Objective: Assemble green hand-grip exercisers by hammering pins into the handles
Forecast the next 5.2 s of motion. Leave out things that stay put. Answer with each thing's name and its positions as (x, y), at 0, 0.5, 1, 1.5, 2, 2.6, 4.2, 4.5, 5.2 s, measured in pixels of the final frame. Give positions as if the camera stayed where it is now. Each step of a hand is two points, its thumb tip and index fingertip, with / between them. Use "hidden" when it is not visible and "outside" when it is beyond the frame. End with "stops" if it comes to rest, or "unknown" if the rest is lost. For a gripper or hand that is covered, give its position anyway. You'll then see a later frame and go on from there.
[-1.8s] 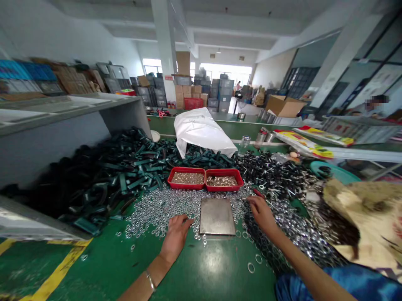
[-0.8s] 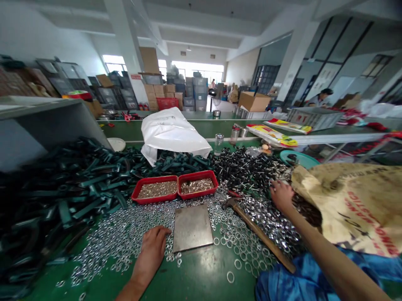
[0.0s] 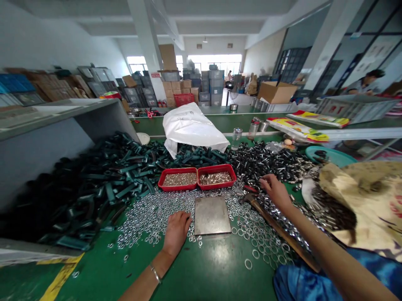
green grip handle with adjuster socket: hidden hidden hidden hidden hidden hidden (203, 220) (200, 225) (207, 204)
small steel spring: hidden (220, 212) (206, 216) (208, 212) (211, 206) (210, 205) (213, 205) (208, 202) (202, 195)
left hand: (190, 219)/(191, 216) (186, 212)/(187, 213) (185, 210)/(188, 211) (198, 202)/(200, 201) (209, 204)/(210, 205) (200, 203)/(199, 198) (211, 223)/(211, 209) (207, 204)/(208, 207) (207, 193)/(210, 196)
right hand: (260, 181)/(259, 181) (224, 205)/(222, 207) (209, 211)/(208, 211) (210, 204)/(211, 206) (215, 201)/(216, 206) (214, 201)/(214, 200) (210, 207)/(210, 205) (215, 203)/(214, 203) (219, 197)/(216, 198)

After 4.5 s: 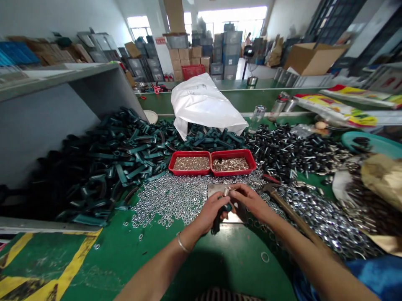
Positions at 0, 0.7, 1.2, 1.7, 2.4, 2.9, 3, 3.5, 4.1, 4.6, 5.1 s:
green grip handle with adjuster socket: (217, 217) (225, 196) (227, 201) (221, 196) (221, 201) (224, 201) (222, 202) (224, 195) (221, 196) (224, 200) (225, 201)
small steel spring: (226, 192) (219, 184) (220, 189) (213, 182) (214, 185) (214, 184) (211, 185) (216, 182) (214, 183) (216, 189) (222, 191)
black adjustment knob screw: hidden hidden hidden hidden (261, 165) (230, 190) (229, 209) (228, 196) (225, 198) (227, 201) (227, 212)
left hand: (227, 196)/(227, 198) (226, 183)/(228, 186) (227, 188)/(228, 189) (223, 180)/(223, 186) (221, 184)/(222, 190) (222, 182)/(223, 186) (219, 182)/(220, 187) (222, 184)/(221, 190) (220, 186)/(220, 191) (223, 188)/(225, 189) (226, 190)/(228, 191)
right hand: (235, 194)/(233, 194) (241, 189)/(236, 189) (233, 199)/(233, 199) (268, 172)/(263, 170) (269, 171)/(263, 166) (231, 189)/(230, 181) (230, 194)/(226, 187) (230, 193)/(229, 204) (222, 201)/(227, 203) (229, 194)/(228, 216) (228, 196)/(228, 209)

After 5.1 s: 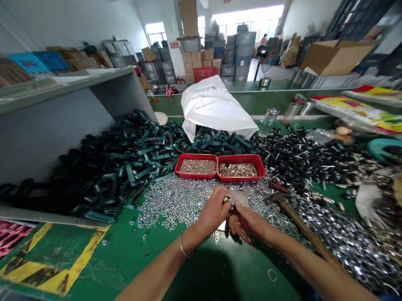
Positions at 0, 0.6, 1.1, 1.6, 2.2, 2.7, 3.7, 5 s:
wooden-handled hammer: (306, 233) (306, 233) (306, 233) (305, 228) (307, 232) (302, 233) (277, 226) (281, 223)
green grip handle with adjuster socket: (231, 209) (226, 218) (224, 212) (222, 207) (222, 207) (227, 206) (228, 209) hidden
small steel spring: (227, 199) (223, 201) (231, 202) (238, 203) (238, 203) (238, 203) hidden hidden
black adjustment knob screw: (232, 222) (232, 237) (236, 226) (239, 216) stops
left hand: (231, 199)/(233, 199) (229, 202)/(229, 202) (243, 208)/(239, 203) (230, 172)/(232, 171) (231, 164)/(231, 164) (230, 194)/(227, 197) (234, 221)/(227, 186) (208, 127)/(207, 127)
right hand: (233, 205)/(232, 219) (232, 210)/(233, 219) (248, 223)/(246, 224) (294, 226)/(291, 220) (289, 213)/(290, 215) (290, 216)/(286, 228) (264, 213)/(263, 224) unknown

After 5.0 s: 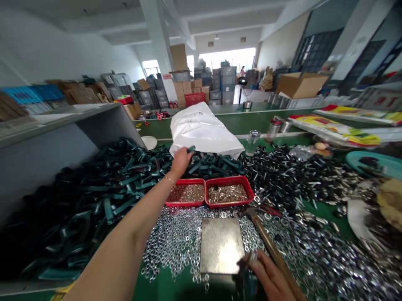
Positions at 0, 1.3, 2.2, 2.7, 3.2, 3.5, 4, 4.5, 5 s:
wooden-handled hammer: (275, 253) (275, 253) (275, 253) (275, 253) (275, 253) (275, 253) (275, 253) (281, 271) (273, 251)
green grip handle with adjuster socket: hidden (232, 253) outside (212, 240) (212, 240) (212, 240) (212, 240) (218, 244) (221, 247)
green grip handle with hooked top: (189, 151) (219, 238) (247, 262) (216, 254) stops
left hand: (192, 152)/(191, 151) (219, 232)/(223, 226) (240, 273)/(241, 248) (215, 196)/(215, 196) (216, 192)/(216, 193) (215, 193)/(215, 194) (210, 205)/(212, 202) (212, 231)/(215, 229) (217, 237)/(217, 241)

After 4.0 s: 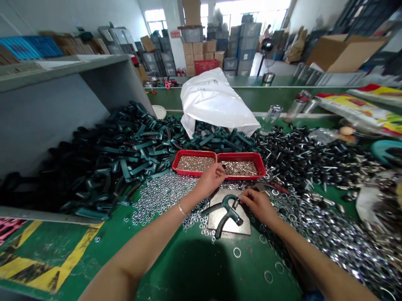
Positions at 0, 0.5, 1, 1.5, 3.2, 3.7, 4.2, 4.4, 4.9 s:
wooden-handled hammer: (285, 240) (280, 236) (281, 220) (276, 225) stops
green grip handle with adjuster socket: (220, 207) (227, 210) (230, 212) (230, 210) (223, 214) (223, 214) (223, 214) (223, 214) (224, 218)
green grip handle with hooked top: (224, 217) (223, 218) (225, 218) (226, 205) (235, 210) (235, 210) (235, 213) stops
small steel spring: (235, 204) (234, 203) (235, 204) hidden (225, 195) stops
black adjustment knob screw: (240, 222) (239, 222) (240, 221) (240, 220) (214, 204) stops
left hand: (223, 177)/(225, 174) (223, 198)/(226, 197) (228, 204)/(227, 206) (231, 220)/(224, 196) (186, 163)/(187, 164) (186, 161)/(188, 161) (196, 174)/(196, 172) (203, 191)/(203, 189) (229, 202)/(226, 204)
right hand: (240, 195)/(242, 201) (257, 202)/(260, 197) (267, 210)/(265, 205) (261, 220)/(250, 205) (206, 164)/(208, 167) (204, 159)/(203, 160) (234, 201)/(235, 204) (230, 203)/(231, 205) (233, 205)/(229, 205)

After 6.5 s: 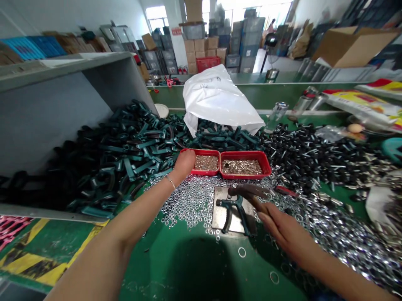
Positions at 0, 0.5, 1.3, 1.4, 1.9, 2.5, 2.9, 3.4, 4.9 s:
wooden-handled hammer: (270, 217) (280, 233) (281, 232) (280, 225) (267, 201) (271, 227) (289, 224) stops
green grip handle with adjuster socket: (229, 212) (229, 212) (228, 214) (229, 215) (227, 219) (224, 209) (104, 269) (104, 265) (104, 265)
green grip handle with hooked top: (242, 212) (242, 212) (242, 213) (242, 214) (242, 213) (235, 222) (126, 263) (122, 257) (122, 257)
left hand: (191, 158)/(193, 158) (231, 188)/(232, 190) (235, 193)/(234, 192) (235, 196)/(232, 190) (232, 204)/(229, 198) (224, 217)/(221, 215) (110, 271)/(114, 261) (185, 221)/(182, 205) (229, 197)/(232, 195)
right hand: (256, 217)/(255, 219) (268, 221)/(270, 234) (269, 220)/(271, 233) (269, 215)/(271, 225) (250, 194)/(253, 199) (259, 211)/(261, 221) (237, 254)/(224, 239) (188, 219)/(180, 216) (293, 203)/(289, 205)

